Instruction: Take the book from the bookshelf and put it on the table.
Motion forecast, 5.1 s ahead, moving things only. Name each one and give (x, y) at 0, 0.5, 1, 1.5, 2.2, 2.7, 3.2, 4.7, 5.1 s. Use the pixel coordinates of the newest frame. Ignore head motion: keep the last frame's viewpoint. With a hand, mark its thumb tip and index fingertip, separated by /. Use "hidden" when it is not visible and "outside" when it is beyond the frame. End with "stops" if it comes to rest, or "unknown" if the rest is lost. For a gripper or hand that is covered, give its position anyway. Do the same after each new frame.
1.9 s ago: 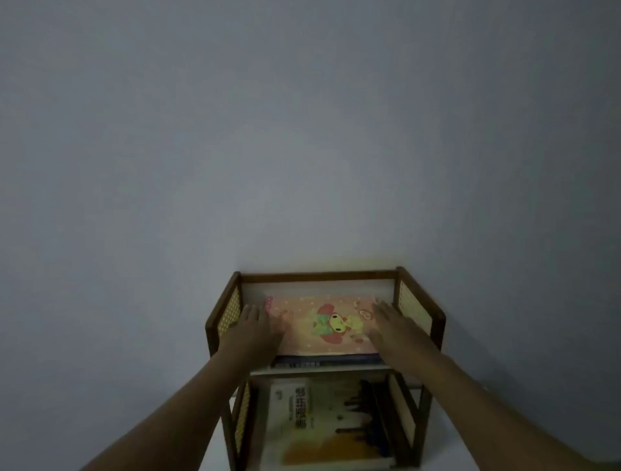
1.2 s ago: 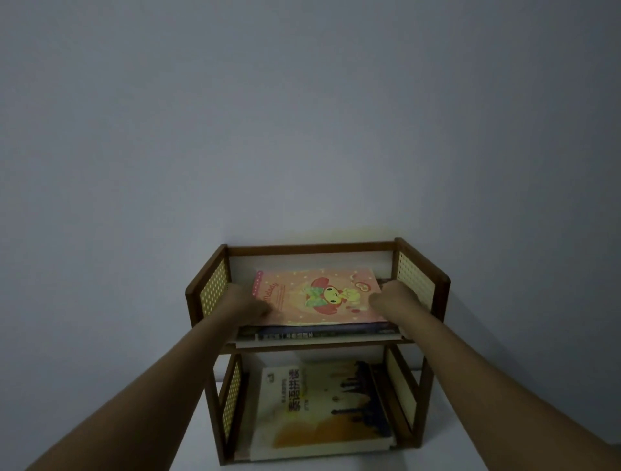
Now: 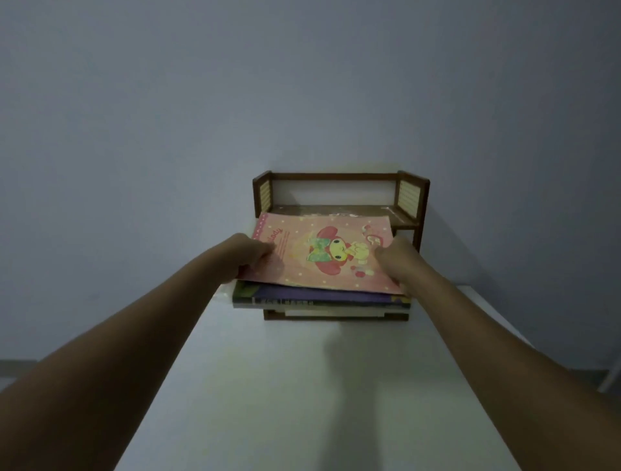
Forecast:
stack of books with pink cartoon cover and purple spine: (321, 258) (284, 403) (283, 409) (272, 464) stops
yellow book with purple castle cover: (335, 313) (335, 313) (335, 313) (335, 313) (333, 295) (333, 292) (327, 291) (285, 389) (285, 389)
left hand: (279, 244)/(265, 256) (238, 385)/(224, 397) (240, 394)/(222, 405) (305, 279)/(295, 286) (301, 295)/(296, 295) (299, 288)/(302, 290) (282, 284)/(285, 290) (84, 400)/(47, 402) outside
right hand: (375, 243)/(378, 247) (340, 381)/(352, 380) (332, 381)/(349, 381) (366, 284)/(374, 276) (364, 293)/(367, 297) (368, 279)/(370, 287) (377, 284)/(376, 292) (190, 389)/(214, 358) outside

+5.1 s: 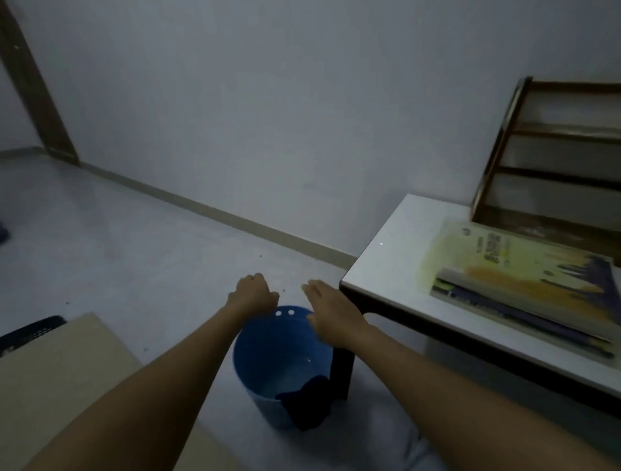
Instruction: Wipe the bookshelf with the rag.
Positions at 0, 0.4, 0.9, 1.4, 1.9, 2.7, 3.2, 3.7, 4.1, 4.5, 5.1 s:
dark blue rag: (307, 402) (307, 402) (300, 406) (307, 290) (468, 199) (602, 201) (615, 189) (587, 211) (579, 214) (589, 182) outside
left hand: (276, 293)/(259, 285) (266, 329)/(256, 320) (260, 333)/(253, 328) (309, 247)/(313, 276) (468, 182)/(452, 190) (603, 171)/(608, 175) (614, 146)/(604, 146) (514, 199)/(493, 193) (483, 212)/(467, 208) (585, 162)/(564, 165) (556, 53)/(553, 48)
right hand: (310, 310)/(306, 279) (314, 391)/(297, 356) (312, 387)/(308, 382) (318, 274)/(320, 276) (481, 191)/(477, 192) outside/(587, 185) (611, 186)/(594, 186) (580, 199)/(600, 183) (576, 196)/(585, 203) (600, 162)/(581, 173) outside

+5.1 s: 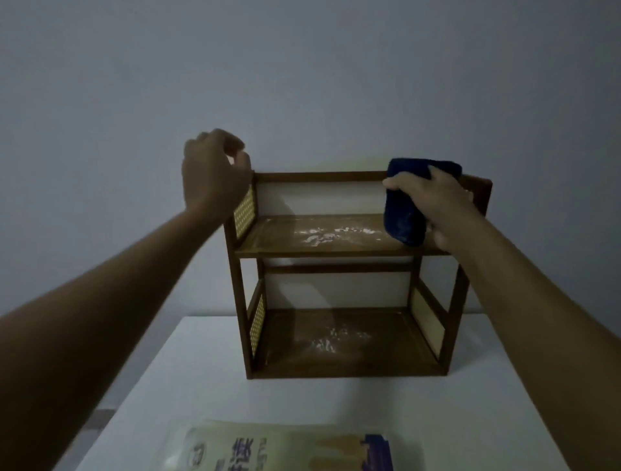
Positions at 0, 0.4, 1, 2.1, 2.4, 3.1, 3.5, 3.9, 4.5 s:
dark blue rag: (414, 197) (357, 226) (280, 219) (406, 224) (316, 223) (413, 223) (275, 231) (286, 219) (405, 220)
left hand: (238, 152)/(238, 145) (264, 175)/(255, 168) (256, 171)/(249, 155) (249, 170)/(249, 154) (246, 175)/(249, 158) (250, 172)/(252, 152) (246, 184)/(250, 158) stops
right hand: (385, 184)/(393, 177) (326, 211)/(345, 230) (254, 233)/(264, 213) (407, 231)/(400, 218) (304, 233)/(299, 225) (406, 229)/(397, 217) (250, 245)/(263, 224) (271, 229)/(277, 207) (410, 220)/(400, 210)

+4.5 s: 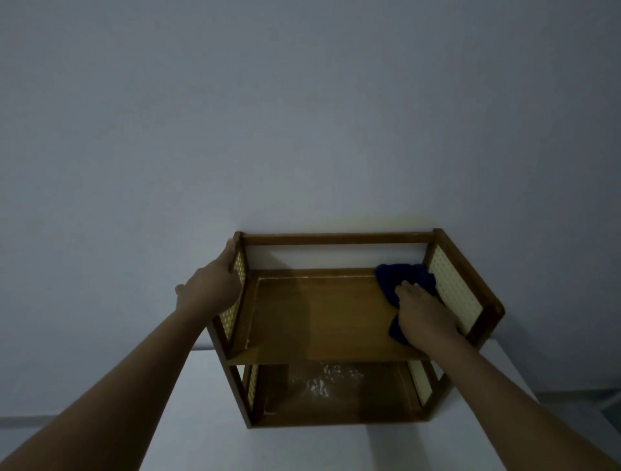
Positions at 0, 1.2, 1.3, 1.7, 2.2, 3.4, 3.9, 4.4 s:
dark blue rag: (406, 295) (423, 334) (366, 333) (272, 310) (401, 288) (397, 323) (321, 234) (398, 233)
right hand: (411, 301)/(401, 277) (424, 348)/(407, 321) (366, 347)/(351, 320) (260, 314)/(257, 296) (396, 293)/(390, 276) (391, 311)/(389, 310) (304, 234)/(307, 229) (394, 249)/(382, 226)

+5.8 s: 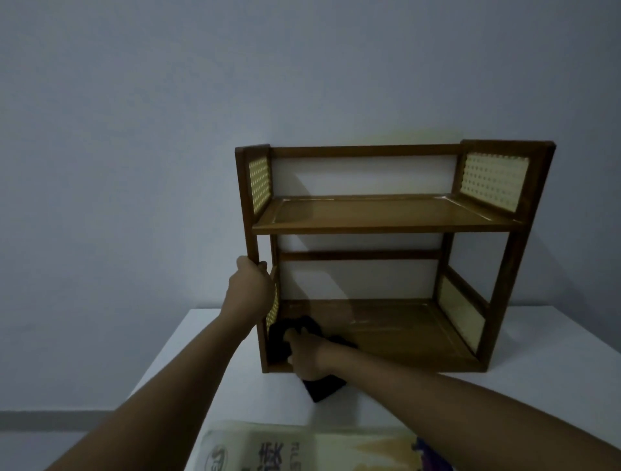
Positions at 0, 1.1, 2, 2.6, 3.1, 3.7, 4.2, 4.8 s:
dark blue rag: (306, 350) (307, 353) (420, 322) (306, 354) (307, 315) (420, 321) (308, 358) (306, 321)
right hand: (296, 356)/(295, 336) (301, 356)/(285, 338) (423, 329)/(413, 318) (294, 357)/(282, 342) (311, 332)/(297, 311) (417, 325)/(412, 315) (299, 364)/(282, 345) (310, 332)/(296, 313)

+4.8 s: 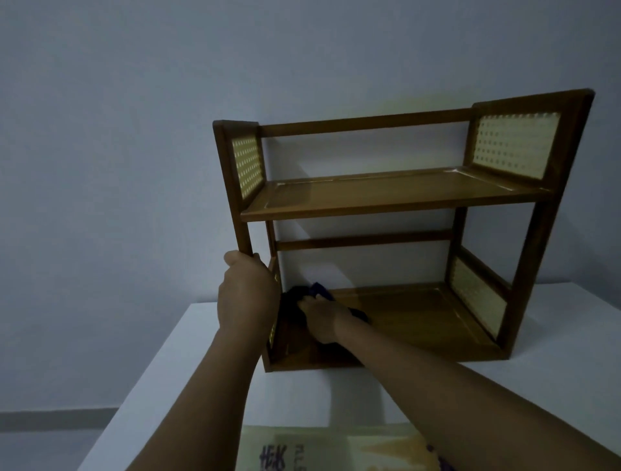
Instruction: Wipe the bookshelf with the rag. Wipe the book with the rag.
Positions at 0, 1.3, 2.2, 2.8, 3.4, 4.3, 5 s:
dark blue rag: (312, 309) (321, 315) (331, 342) (461, 338) (504, 350) outside outside
left hand: (254, 255)/(246, 260) (259, 256)/(249, 262) (259, 254)/(249, 260) (259, 252)/(248, 259) (78, 470)/outside outside outside
right hand: (317, 320)/(302, 302) (320, 323)/(311, 304) (324, 346)/(311, 330) (455, 341)/(439, 322) (516, 308)/(493, 284) outside outside

